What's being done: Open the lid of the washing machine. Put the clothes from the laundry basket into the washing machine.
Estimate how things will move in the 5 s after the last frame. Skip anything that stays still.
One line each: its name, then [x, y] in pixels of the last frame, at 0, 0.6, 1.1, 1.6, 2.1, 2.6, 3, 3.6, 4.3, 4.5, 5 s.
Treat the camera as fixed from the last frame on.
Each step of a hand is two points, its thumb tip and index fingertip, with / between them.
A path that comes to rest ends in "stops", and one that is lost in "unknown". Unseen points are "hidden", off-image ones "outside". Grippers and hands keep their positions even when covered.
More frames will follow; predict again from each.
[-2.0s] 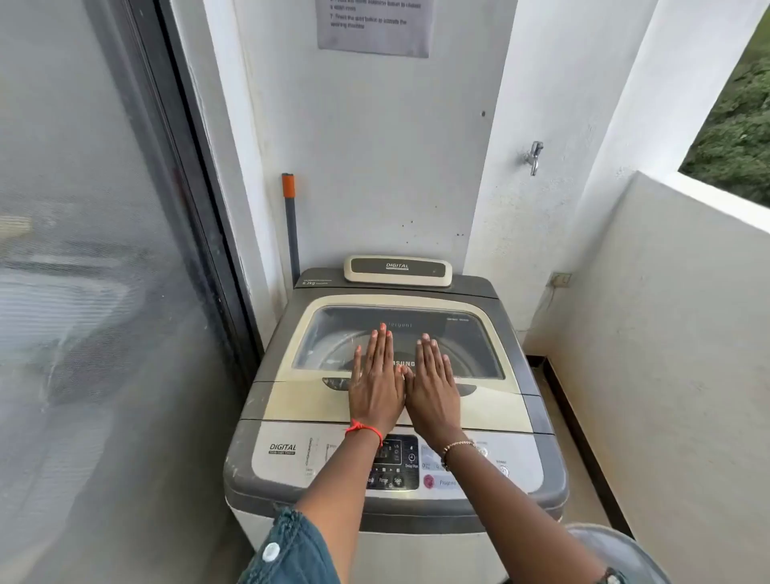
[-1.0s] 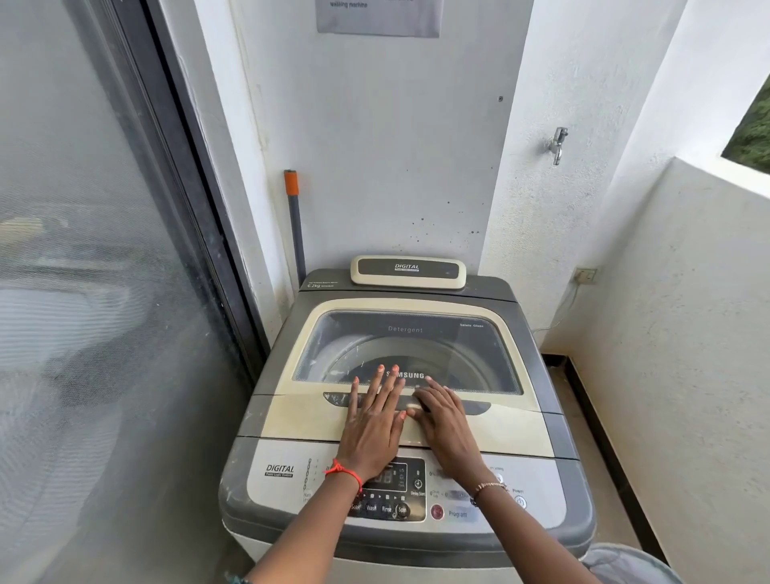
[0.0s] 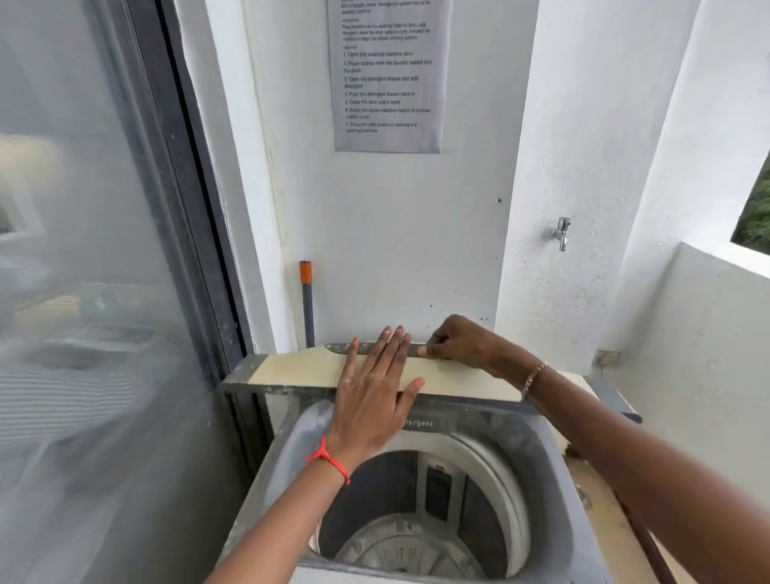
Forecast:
washing machine lid: [427, 379] [425, 341] [421, 339] [420, 325] stops
left hand: [420, 370]/[405, 337] [411, 259]/[405, 257] [404, 240]/[397, 229] [410, 234]/[404, 224] [411, 231]/[406, 226] [414, 240]/[409, 221] [426, 301]/[414, 266] [694, 478]/[687, 421] outside outside outside
right hand: [417, 354]/[447, 355] [418, 264]/[438, 289] [421, 267]/[429, 252] [423, 250]/[429, 247] [422, 245]/[428, 240] [430, 256]/[432, 228] [466, 320]/[470, 290] [769, 567]/outside outside outside outside

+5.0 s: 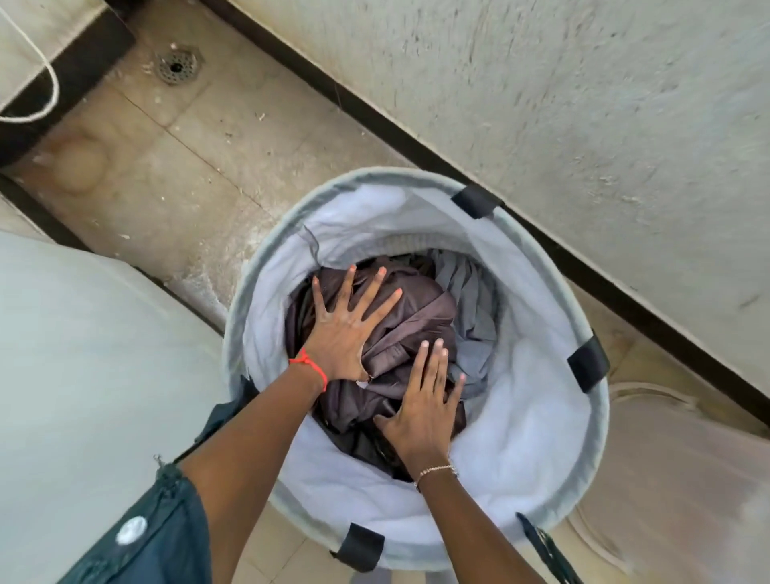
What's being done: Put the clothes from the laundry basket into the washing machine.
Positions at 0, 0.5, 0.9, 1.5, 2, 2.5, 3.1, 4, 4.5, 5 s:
left hand: [374, 381]/[397, 285] [362, 351]/[400, 294] [364, 353]/[387, 280] [356, 352]/[382, 308] unknown
right hand: [367, 429]/[423, 349] [403, 407]/[421, 345] [391, 405]/[419, 336] [418, 412]/[404, 388] outside/[467, 472] unknown

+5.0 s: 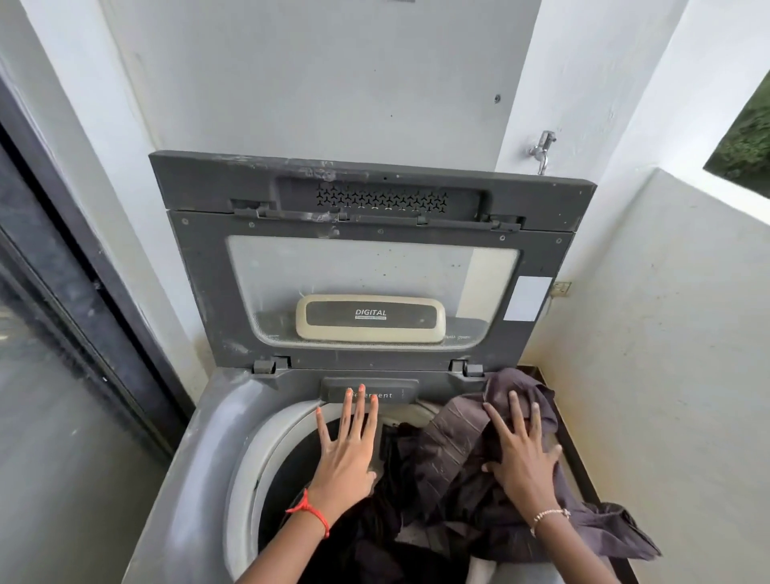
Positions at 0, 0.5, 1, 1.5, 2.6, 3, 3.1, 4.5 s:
dark brown satin curtain: [463, 488] [432, 459] [380, 528] [335, 501] stops
left hand: [367, 500]/[370, 398] [367, 455]/[357, 384] [351, 482]/[365, 403] outside/[753, 523] outside outside outside outside
right hand: [485, 462]/[492, 397] [418, 445]/[389, 415] [416, 505]/[402, 477] outside outside outside outside outside

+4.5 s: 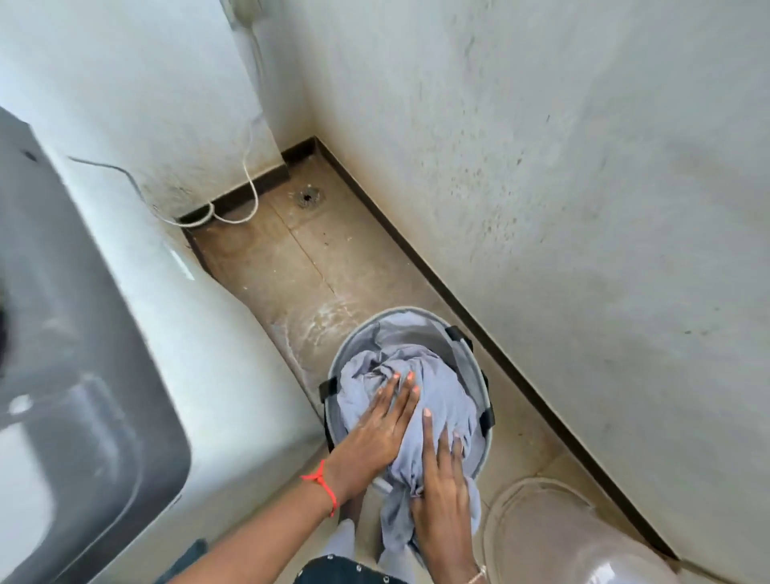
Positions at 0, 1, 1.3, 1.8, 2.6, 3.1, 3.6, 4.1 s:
grey garment: [409, 415] hidden outside outside [1, 405] stops

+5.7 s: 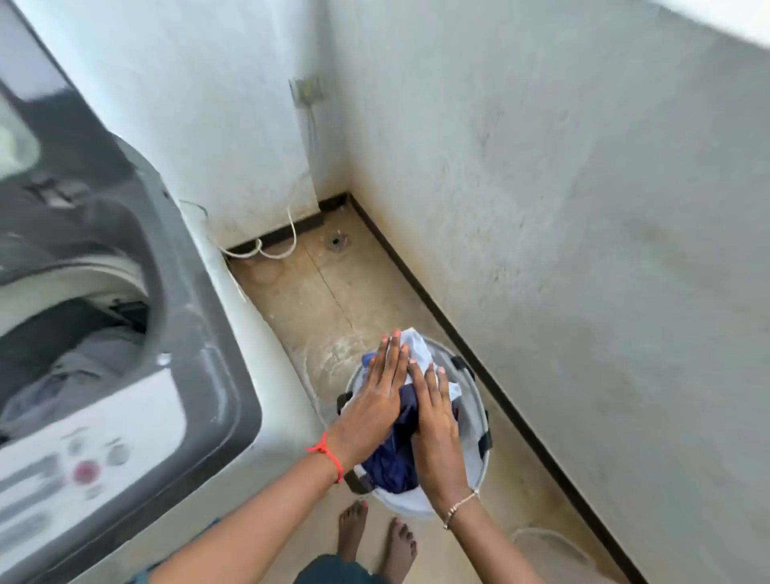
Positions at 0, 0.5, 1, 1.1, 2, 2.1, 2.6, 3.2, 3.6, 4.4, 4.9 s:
light blue and navy garment: [403, 415] [207, 375] outside outside outside stops
royal blue satin curtain: [400, 404] [400, 404] [400, 404] [400, 404] [400, 404] [400, 404] [400, 404] [400, 404] [400, 404] [389, 426] [401, 431]

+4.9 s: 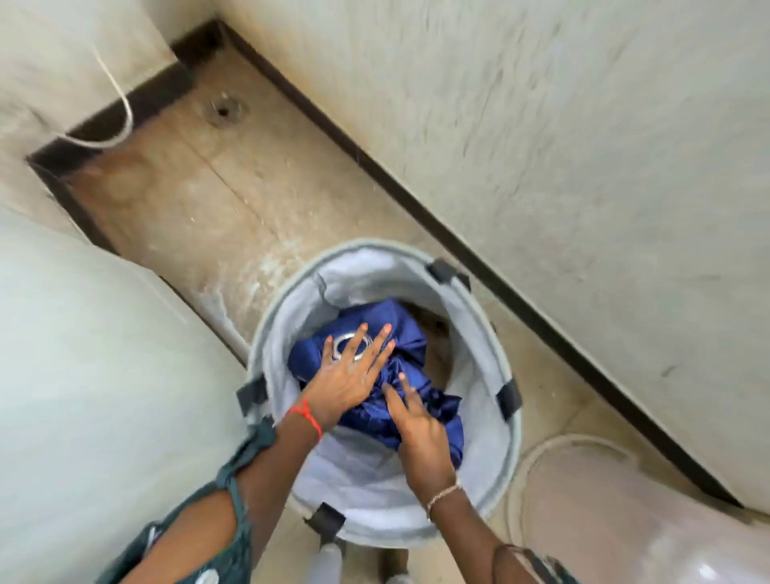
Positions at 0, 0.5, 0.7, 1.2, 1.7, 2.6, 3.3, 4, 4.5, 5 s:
royal blue satin curtain: [375, 373] [314, 332] [183, 244] hidden outside outside outside hidden hidden hidden
beige cloth: [433, 343] [433, 343] [433, 343] [433, 343] [433, 343] [433, 343] [433, 343] [433, 343] [409, 352] [413, 343]

